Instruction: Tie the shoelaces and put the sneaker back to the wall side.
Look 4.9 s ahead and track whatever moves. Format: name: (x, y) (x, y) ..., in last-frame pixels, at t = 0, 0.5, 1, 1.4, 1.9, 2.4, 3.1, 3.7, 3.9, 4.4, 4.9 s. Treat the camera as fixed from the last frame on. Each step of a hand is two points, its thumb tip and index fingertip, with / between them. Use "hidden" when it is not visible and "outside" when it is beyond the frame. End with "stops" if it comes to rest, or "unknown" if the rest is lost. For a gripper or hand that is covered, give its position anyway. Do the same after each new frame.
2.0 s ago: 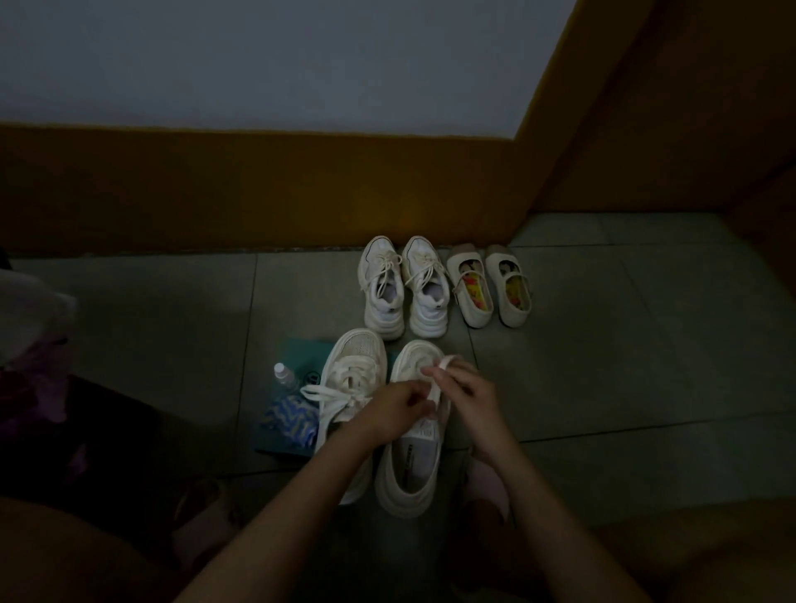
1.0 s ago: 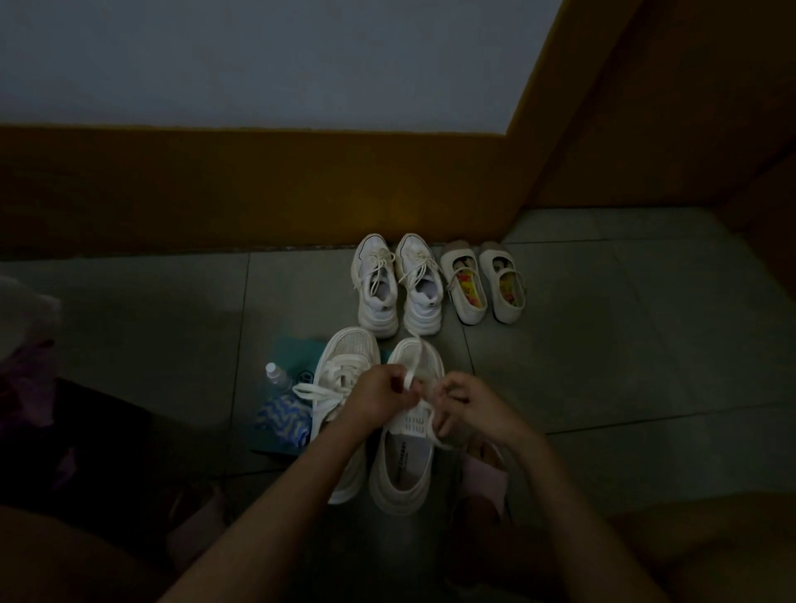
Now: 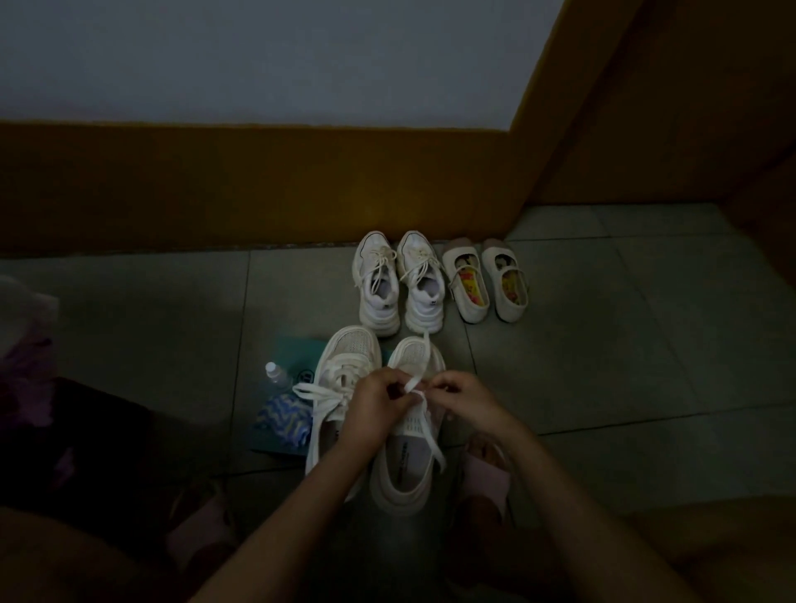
left hand: (418, 396)/(421, 386) (414, 397)/(414, 389) (416, 397)/(416, 388) (392, 386)/(392, 399) (410, 404)/(417, 391) (387, 412)/(376, 424) (420, 384)/(427, 403) (427, 379)/(425, 398) (425, 381)/(424, 403) (416, 375)/(424, 384) (416, 397)/(419, 387)
right hand: (419, 391)/(421, 395) (428, 394)/(429, 381) (415, 400)/(414, 385) (440, 418)/(443, 420) (439, 412)/(445, 414) (443, 424)/(449, 428) (419, 381)/(429, 383) (427, 376)/(418, 372) (426, 393)/(426, 386) (425, 384)/(429, 386) (429, 399)/(422, 391)

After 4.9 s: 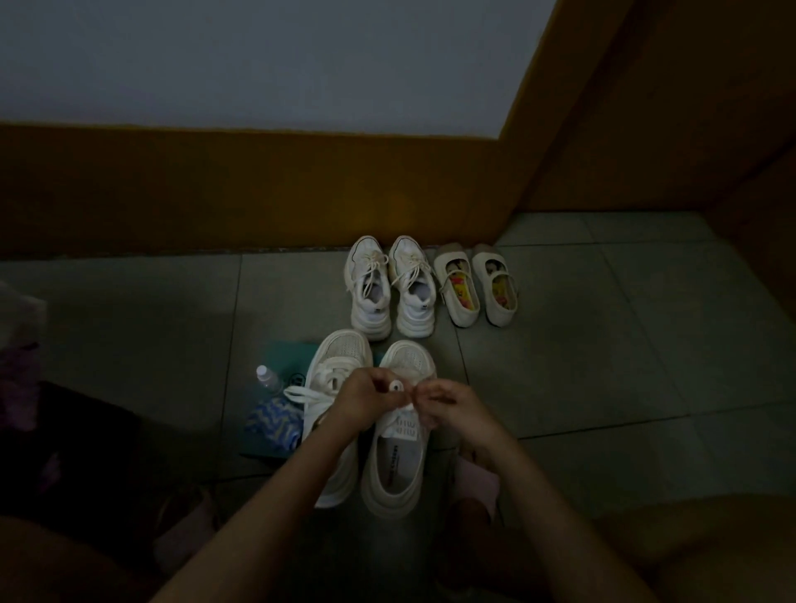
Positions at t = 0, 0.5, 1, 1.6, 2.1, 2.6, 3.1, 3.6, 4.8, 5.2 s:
left hand: (407, 400)/(409, 390) (404, 398)/(408, 396) (405, 395)/(410, 384) (410, 400)/(410, 394) (381, 395)/(384, 399) (370, 395)/(382, 404) (359, 393)/(372, 399) (356, 398)/(368, 406) (343, 389)/(307, 358) (363, 401)/(304, 376)
right hand: (419, 402)/(412, 394) (409, 401)/(405, 404) (411, 399)/(403, 401) (418, 405)/(409, 388) (433, 414)/(433, 419) (437, 418)/(439, 424) (445, 420)/(442, 422) (446, 427)/(445, 422) (394, 408)/(439, 379) (386, 404)/(435, 376)

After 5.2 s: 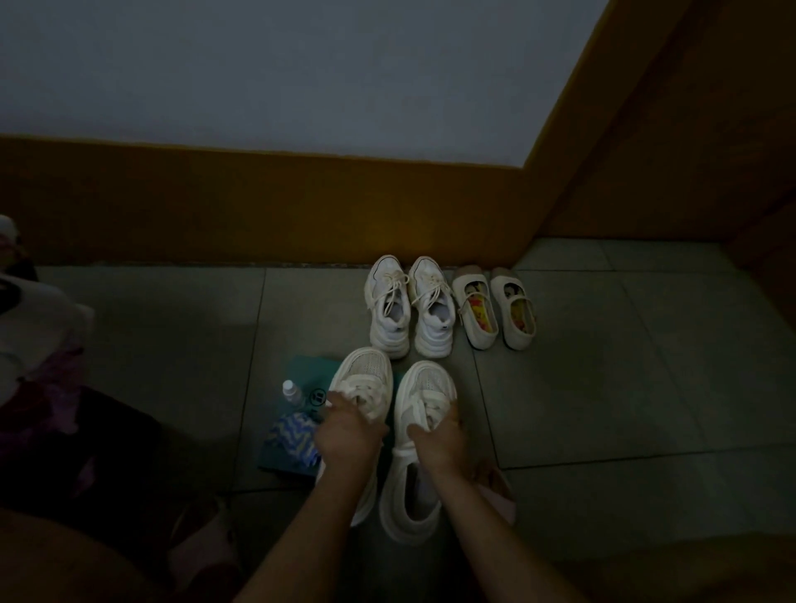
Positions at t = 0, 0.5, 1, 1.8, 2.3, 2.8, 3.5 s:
white mesh sneaker: (356, 429) (361, 432) (340, 329) (281, 283) (288, 304) stops
white mesh sneaker: (419, 449) (422, 449) (408, 336) (332, 282) (334, 303) stops
teal shoebox: (346, 425) (346, 425) (346, 425) (346, 425) (346, 425) (346, 425) (367, 429)
left hand: (385, 420)/(327, 392) (372, 413)/(333, 397) (351, 299)/(320, 308) (288, 266)/(276, 279) (296, 290)/(284, 297) (311, 285)/(288, 293) (306, 347)/(307, 359)
right hand: (407, 425)/(456, 398) (421, 426)/(464, 403) (403, 315)/(438, 289) (324, 263)/(351, 248) (327, 287)/(352, 271) (320, 285)/(354, 273) (428, 378)/(449, 376)

